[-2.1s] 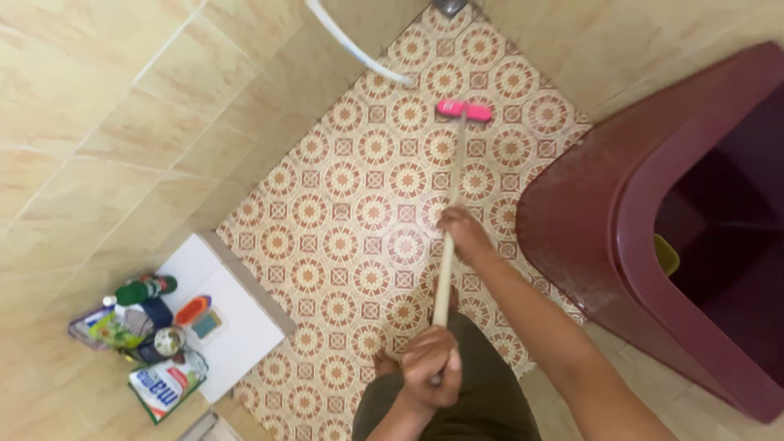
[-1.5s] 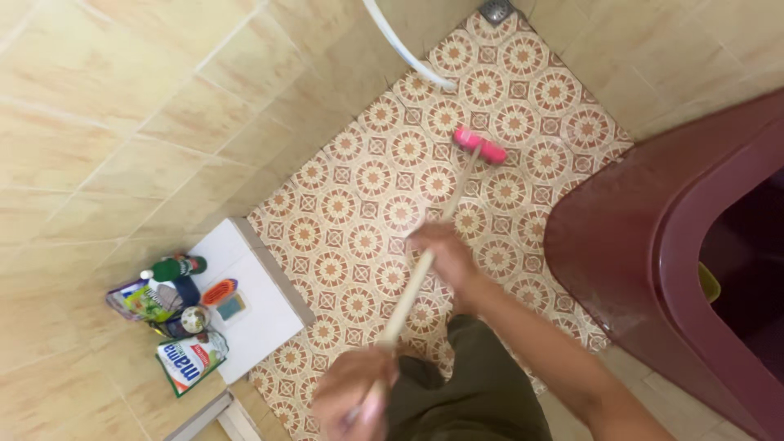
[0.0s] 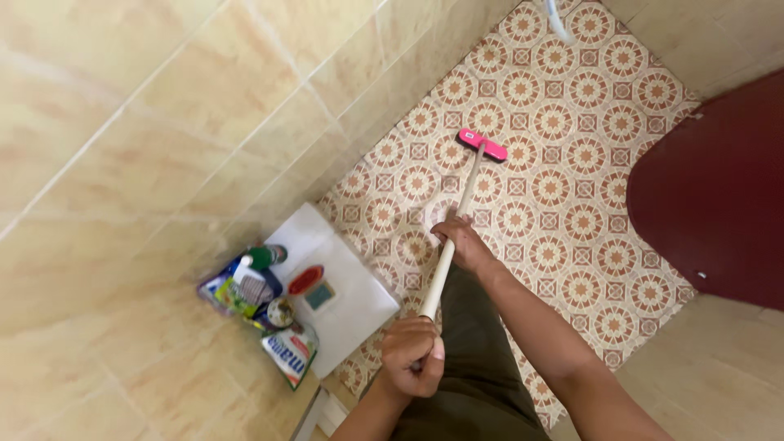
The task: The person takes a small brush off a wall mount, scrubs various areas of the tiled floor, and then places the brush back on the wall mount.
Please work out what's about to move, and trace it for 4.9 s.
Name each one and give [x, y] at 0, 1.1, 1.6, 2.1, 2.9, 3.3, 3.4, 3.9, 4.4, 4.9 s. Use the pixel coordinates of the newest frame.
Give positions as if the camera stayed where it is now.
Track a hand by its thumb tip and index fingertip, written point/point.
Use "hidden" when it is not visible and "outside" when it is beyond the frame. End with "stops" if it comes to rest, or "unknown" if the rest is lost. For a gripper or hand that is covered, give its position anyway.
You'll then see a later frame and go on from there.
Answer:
long-handled pink scrub brush: [463, 208] [531, 26] [356, 236] [337, 228] [525, 39] [575, 4] [579, 8] [533, 127] [551, 204] [647, 153]
left hand: [438, 342]/[415, 362] [516, 119]/[488, 131] [329, 370]/[309, 402] [273, 369]/[264, 392] [497, 110]/[483, 128] [555, 67]/[541, 79] [562, 68]/[546, 79] [528, 222]/[487, 221] [573, 345]/[530, 332] [715, 290]/[680, 292]
right hand: [442, 239]/[436, 234] [484, 93]/[482, 89] [338, 280]/[327, 274] [334, 273]/[318, 267] [484, 99]/[482, 88] [530, 66]/[533, 61] [535, 67]/[539, 61] [489, 172]/[491, 175] [505, 240]/[511, 241] [592, 180]/[587, 187]

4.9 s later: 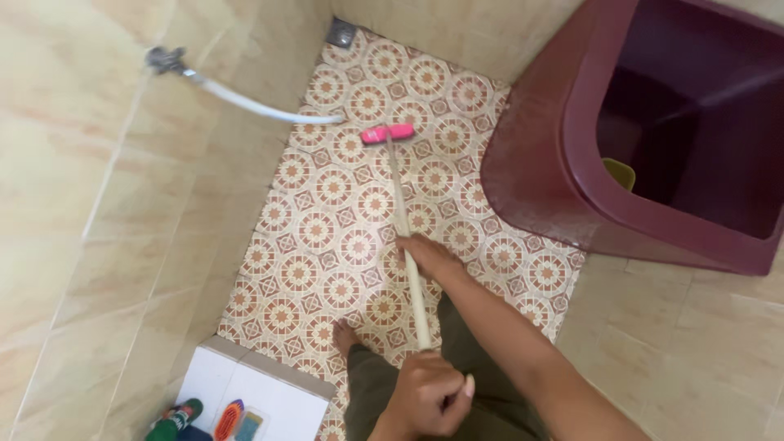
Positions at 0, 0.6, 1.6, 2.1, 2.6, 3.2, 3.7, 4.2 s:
long-handled pink scrub brush: [403, 225] [468, 216] [459, 308] [491, 154] [440, 148] [351, 335] [340, 288] [329, 123]
left hand: [472, 380]/[443, 400] [515, 365]/[487, 391] outside [544, 280]/[523, 304] [513, 267]/[499, 295] outside outside [376, 219]/[360, 248]
right hand: [397, 245]/[400, 250] [446, 237]/[448, 238] [445, 318]/[450, 314] [477, 199]/[477, 192] [435, 195]/[433, 189] [359, 349]/[362, 343] [352, 298]/[359, 298] [345, 165]/[348, 167]

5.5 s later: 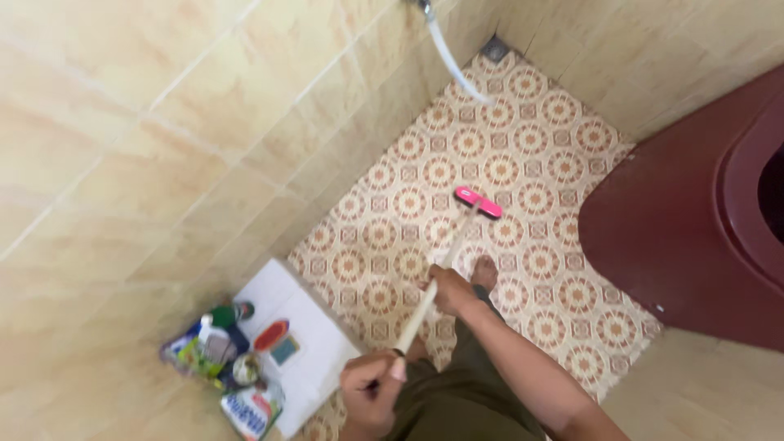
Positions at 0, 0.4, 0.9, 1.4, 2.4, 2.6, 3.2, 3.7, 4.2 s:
long-handled pink scrub brush: [448, 260] [371, 389] [330, 407] [282, 336] [388, 202] [423, 149] [481, 116] [458, 255] [451, 358]
left hand: [403, 362]/[390, 385] outside outside outside [370, 307]/[340, 324] [414, 238]/[386, 252] [480, 190]/[454, 200] [432, 373]/[399, 382] outside
right hand: [423, 286]/[430, 280] [355, 429]/[367, 417] outside/[335, 440] [298, 353]/[307, 351] [384, 238]/[388, 233] [415, 177]/[417, 184] [467, 146]/[465, 155] [439, 275]/[442, 276] [424, 401]/[422, 372]

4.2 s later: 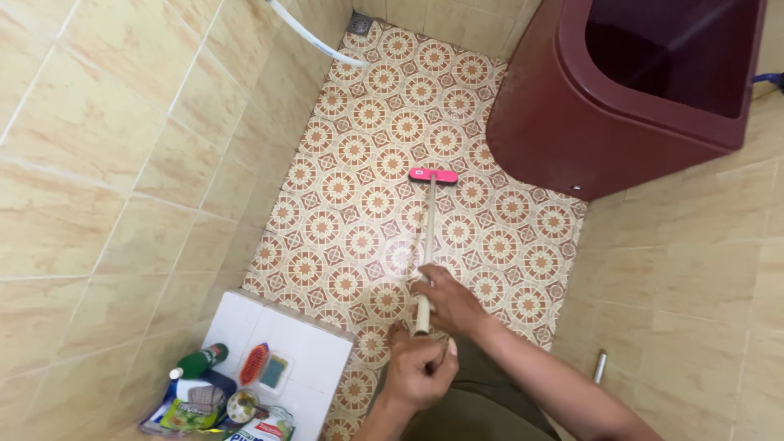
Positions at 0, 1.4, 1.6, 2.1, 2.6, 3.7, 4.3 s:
long-handled pink scrub brush: [429, 254] [494, 223] [483, 262] [478, 225] [495, 104] [443, 224] [444, 176]
left hand: [455, 347]/[433, 373] [538, 315]/[519, 338] [531, 362]/[513, 386] [514, 309]/[499, 326] [519, 169]/[503, 183] [486, 313]/[472, 341] [489, 245]/[474, 268]
right hand: [429, 314]/[415, 290] [472, 276]/[476, 267] [462, 302]/[466, 292] [461, 259]/[461, 250] [473, 152]/[474, 149] [430, 273]/[437, 267] [439, 222]/[439, 214]

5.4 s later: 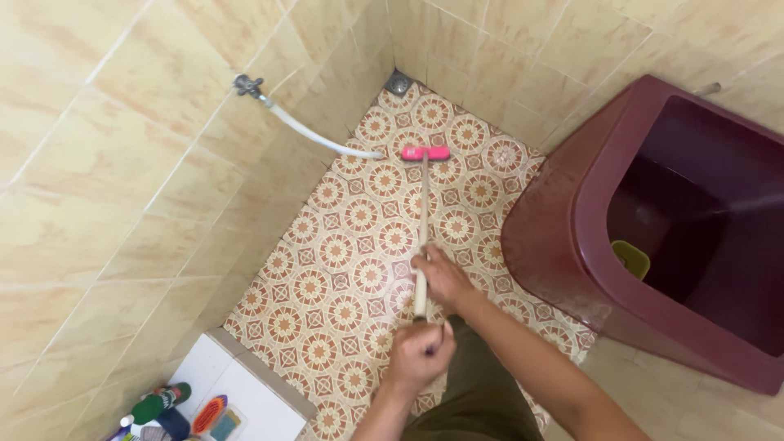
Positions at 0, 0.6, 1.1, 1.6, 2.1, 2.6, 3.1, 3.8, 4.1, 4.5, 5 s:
long-handled pink scrub brush: [423, 235] [344, 382] [364, 271] [393, 148] [366, 227] [248, 398] [257, 345] [321, 170] [318, 196] [268, 330] [202, 434]
left hand: [451, 330]/[433, 356] outside [380, 375]/[357, 399] [418, 217]/[401, 235] [379, 327]/[354, 349] outside outside [319, 256]/[300, 272] [317, 287]/[297, 303] outside outside
right hand: [411, 279]/[416, 276] [345, 394]/[349, 388] [364, 305]/[363, 298] [395, 193]/[394, 188] [367, 271]/[367, 261] [258, 436]/[259, 422] [266, 370]/[266, 359] [329, 213]/[330, 208] [327, 234]/[329, 229] [270, 361]/[271, 355] outside

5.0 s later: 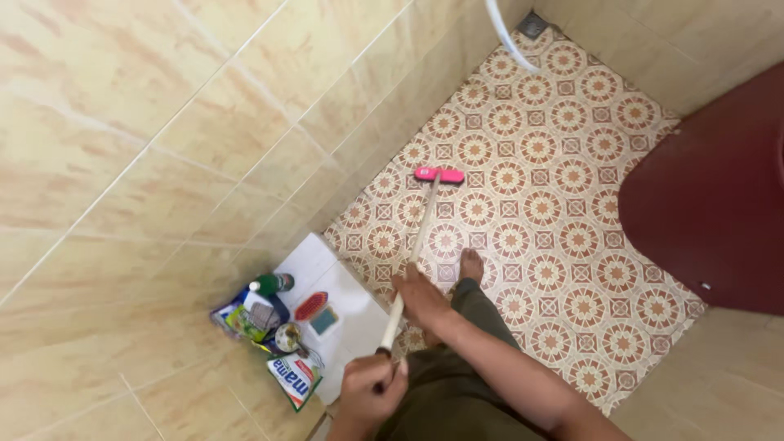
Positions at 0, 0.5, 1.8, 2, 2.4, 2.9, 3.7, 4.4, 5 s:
long-handled pink scrub brush: [416, 255] [444, 207] [352, 413] [364, 377] [388, 339] [470, 437] [433, 391] [406, 354] [413, 323]
left hand: [405, 363]/[380, 388] [476, 298]/[458, 317] outside outside [482, 420]/outside outside outside outside outside
right hand: [396, 300]/[396, 287] [434, 243]/[439, 238] [368, 440]/[373, 430] [386, 397]/[387, 387] [420, 364]/[415, 358] outside [452, 412]/[447, 401] [413, 365]/[413, 360] [404, 341]/[411, 340]

